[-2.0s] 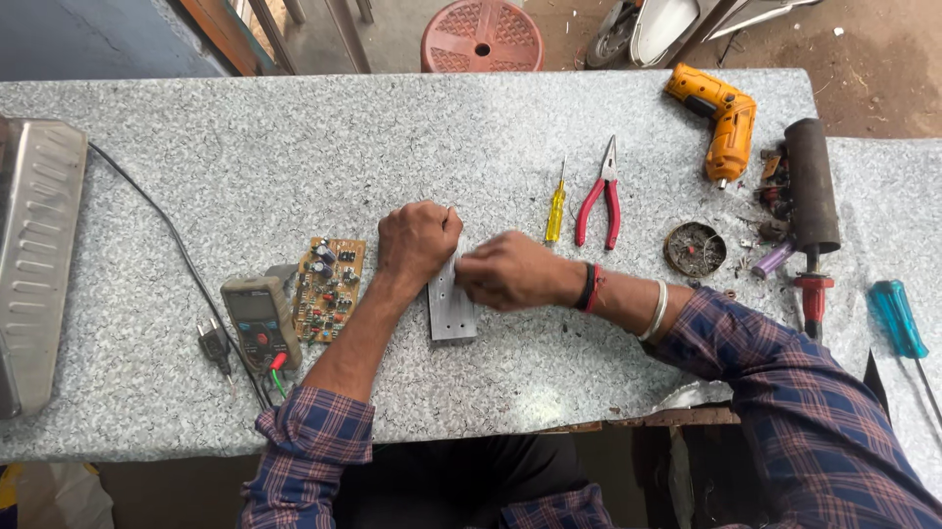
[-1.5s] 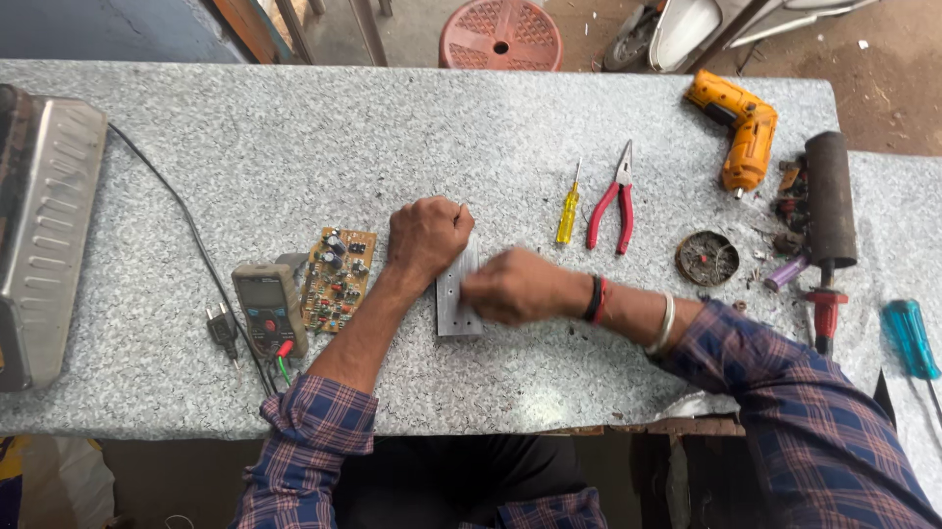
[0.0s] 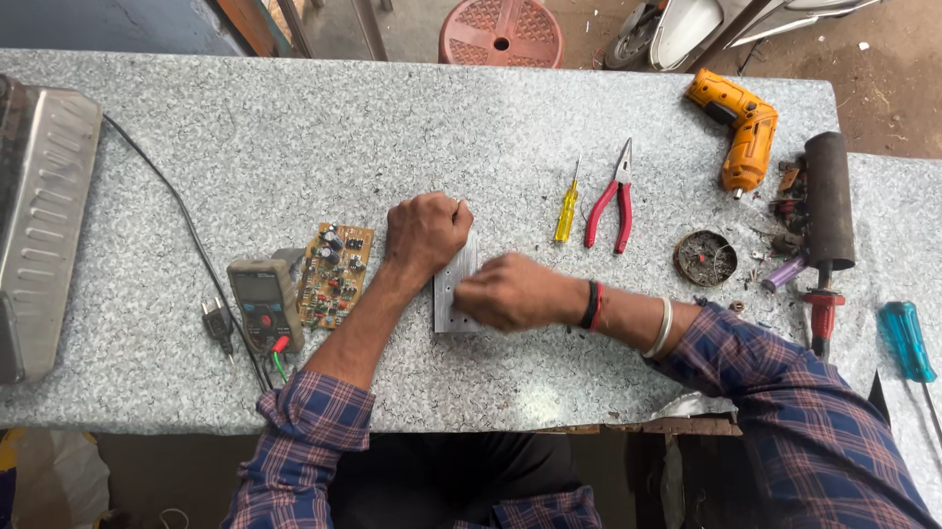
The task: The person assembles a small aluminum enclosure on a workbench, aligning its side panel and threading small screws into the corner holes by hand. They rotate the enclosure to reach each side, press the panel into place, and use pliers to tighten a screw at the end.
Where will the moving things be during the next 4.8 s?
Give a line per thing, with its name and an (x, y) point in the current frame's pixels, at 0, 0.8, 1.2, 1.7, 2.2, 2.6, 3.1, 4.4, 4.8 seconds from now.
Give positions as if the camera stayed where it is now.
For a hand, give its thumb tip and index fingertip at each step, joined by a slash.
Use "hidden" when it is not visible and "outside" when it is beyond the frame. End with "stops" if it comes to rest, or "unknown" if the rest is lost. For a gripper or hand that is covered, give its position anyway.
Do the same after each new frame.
right hand: (466, 296)/(481, 297) (467, 282)/(480, 281) (464, 298)/(488, 305) (464, 281)/(479, 283) (468, 279)/(475, 276) (468, 288)/(482, 283) (472, 287)/(484, 283) (472, 270)/(464, 252) (475, 285)/(465, 269)

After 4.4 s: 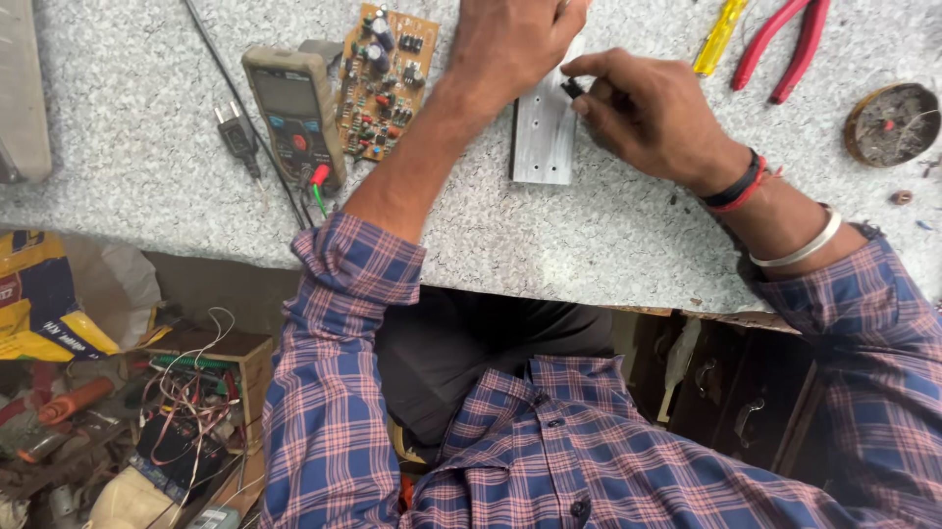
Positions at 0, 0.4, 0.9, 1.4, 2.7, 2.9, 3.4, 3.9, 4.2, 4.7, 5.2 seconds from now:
drilled aluminum enclosure block: hidden (557, 125) (546, 158) (549, 158) (559, 153) (562, 151) (562, 151) (562, 151) (562, 151) (562, 151) (551, 160)
small flat dark piece: (571, 88) (582, 104) hidden hidden hidden (623, 51) (613, 65) (636, 52) (634, 63) (648, 55) (607, 87)
right hand: (580, 104)/(574, 74) (586, 126)/(576, 101) (558, 177)/(541, 160) (563, 181)/(544, 166) (594, 129)/(588, 114) (631, 65)/(631, 27) (605, 102)/(621, 9) (629, 71)/(617, 42) (624, 78)/(615, 53) (638, 64)/(648, 44) (596, 107)/(600, 82)

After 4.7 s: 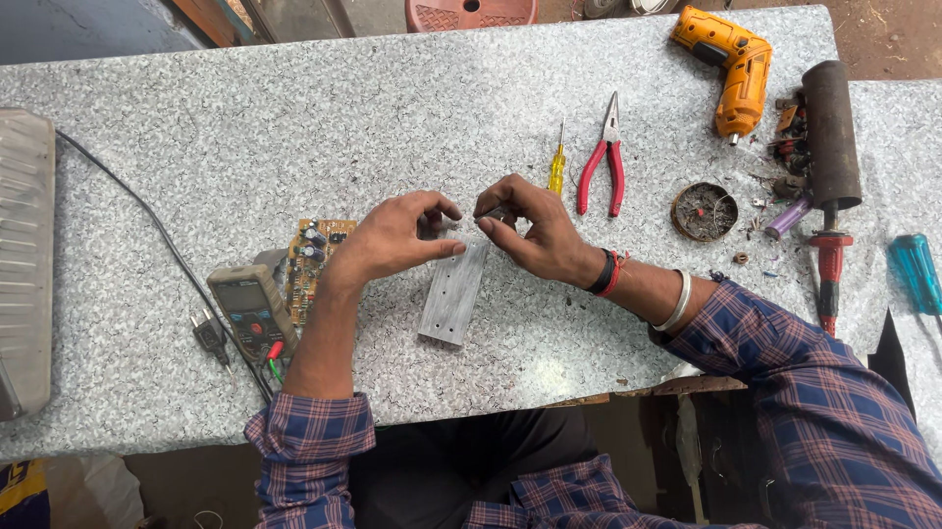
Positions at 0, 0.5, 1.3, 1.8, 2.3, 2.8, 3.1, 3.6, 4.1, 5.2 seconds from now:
drilled aluminum enclosure block: (453, 289) (452, 297) (452, 276) (457, 270) (452, 253) (465, 250) (463, 248) (453, 244) (469, 249) (468, 249)
small flat dark piece: (489, 216) (475, 239) (468, 242) (465, 232) hidden hidden hidden hidden hidden hidden
left hand: (460, 251)/(454, 220) (455, 248)/(436, 237) (449, 213)/(440, 216) (445, 219)/(457, 207) (461, 190)/(470, 191) (466, 184)/(486, 190) (455, 178)/(476, 178) (454, 176)/(453, 188) (454, 179)/(452, 187) (460, 182)/(454, 191)
right hand: (483, 223)/(487, 209) (470, 254)/(469, 237) (467, 258)/(454, 241) (470, 246)/(467, 228) (476, 230)/(477, 217) (479, 215)/(488, 206) (476, 245)/(479, 236) (476, 246)/(475, 234) (483, 228)/(481, 219) (482, 231)/(479, 225)

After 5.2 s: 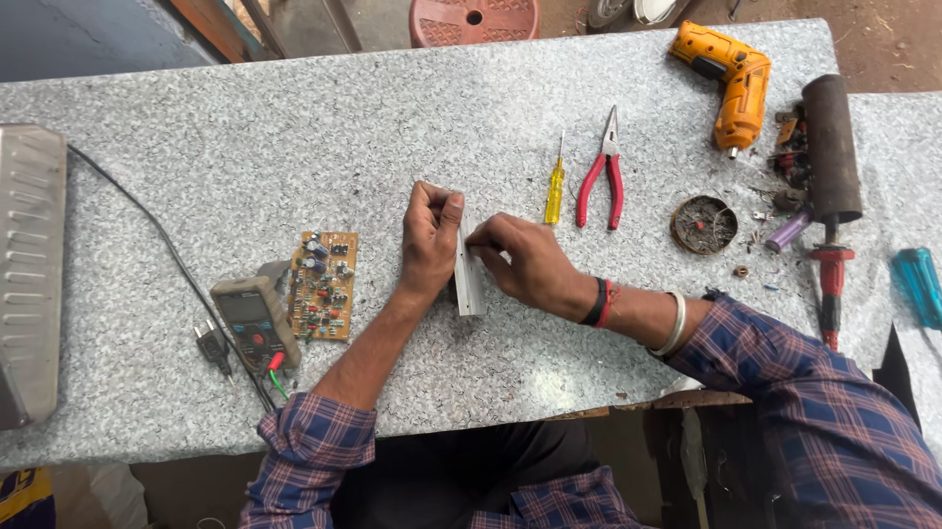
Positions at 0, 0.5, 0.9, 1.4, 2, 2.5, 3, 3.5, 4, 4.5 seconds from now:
drilled aluminum enclosure block: (467, 263) (467, 259) (469, 259) (469, 259) (468, 263) (460, 259) (461, 254) (466, 258) (458, 256) (444, 243)
small flat dark piece: hidden (474, 214) (473, 217) (470, 217) (472, 214) (465, 247) (465, 252) (469, 221) (464, 231) (482, 201)
left hand: (459, 196)/(453, 204) (460, 194)/(455, 199) (452, 190)/(454, 224) (450, 191)/(454, 235) (454, 192)/(452, 235) (446, 187)/(445, 229) (442, 186)/(443, 228) (451, 189)/(450, 228) (448, 188)/(451, 217) (420, 178)/(451, 211)
right hand: (481, 244)/(478, 238) (477, 222)/(472, 203) (476, 220)/(477, 208) (475, 222)/(475, 211) (477, 222)/(481, 217) (474, 249)/(477, 240) (471, 251)/(476, 245) (475, 223)/(479, 217) (473, 234)/(477, 227) (478, 204)/(488, 197)

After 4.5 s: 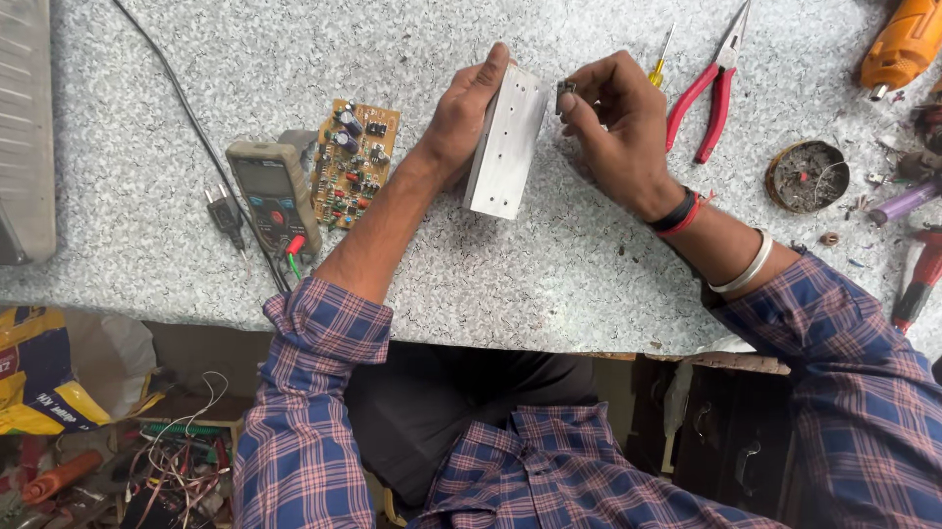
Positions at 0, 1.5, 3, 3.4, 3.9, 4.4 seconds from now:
drilled aluminum enclosure block: (506, 143) (558, 89) (553, 98) (560, 95) (531, 122) (561, 156)
small flat dark piece: (565, 97) (575, 95) (558, 133) (565, 131) (580, 101) (570, 87)
left hand: (496, 51)/(522, 104) (570, 151)/(556, 41) (565, 160)/(557, 60) (552, 155)/(549, 50) (491, 70)/(542, 26) (533, 123)/(560, 74)
right hand: (560, 100)/(573, 93) (578, 96)/(583, 81) (572, 125)/(575, 115) (574, 129)/(578, 119) (584, 103)/(588, 92) (573, 98)/(576, 82)

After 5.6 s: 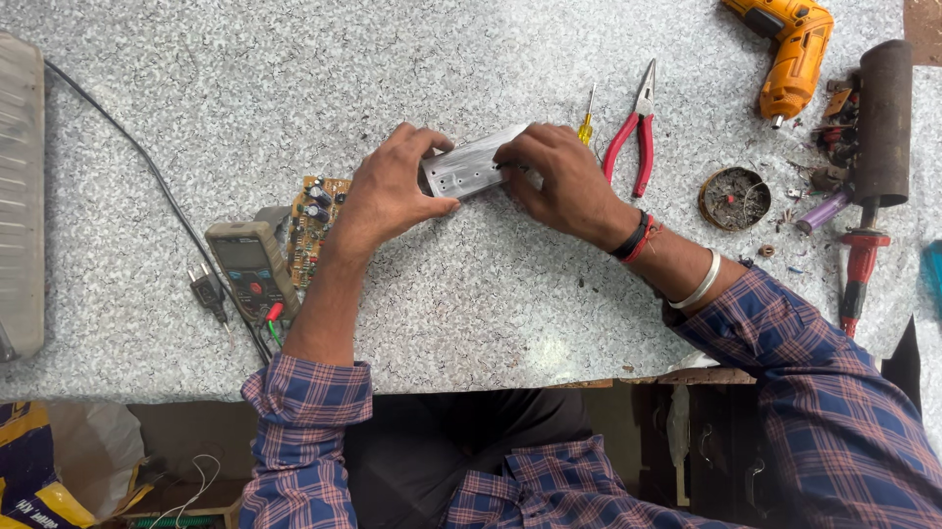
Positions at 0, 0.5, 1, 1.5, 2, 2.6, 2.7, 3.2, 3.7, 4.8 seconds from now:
drilled aluminum enclosure block: (480, 163) (447, 148) (501, 189) (523, 193) (534, 188) (534, 189) (535, 189) (535, 189) (532, 186) (525, 187)
left hand: (455, 210)/(447, 148) (431, 185)/(405, 137) (464, 226)/(460, 172) (491, 231)/(471, 179) (500, 227)/(476, 183) (495, 228)/(475, 183) (494, 229)/(475, 185) (495, 229)/(476, 183) stops
right hand: (507, 175)/(506, 164) (534, 148)/(534, 141) (547, 130)/(546, 128) (499, 187)/(495, 174) (489, 211)/(488, 203) (486, 205)/(492, 198) (491, 210)/(491, 197) (492, 216)/(491, 206) (493, 225)/(486, 210) (501, 178)/(501, 173)

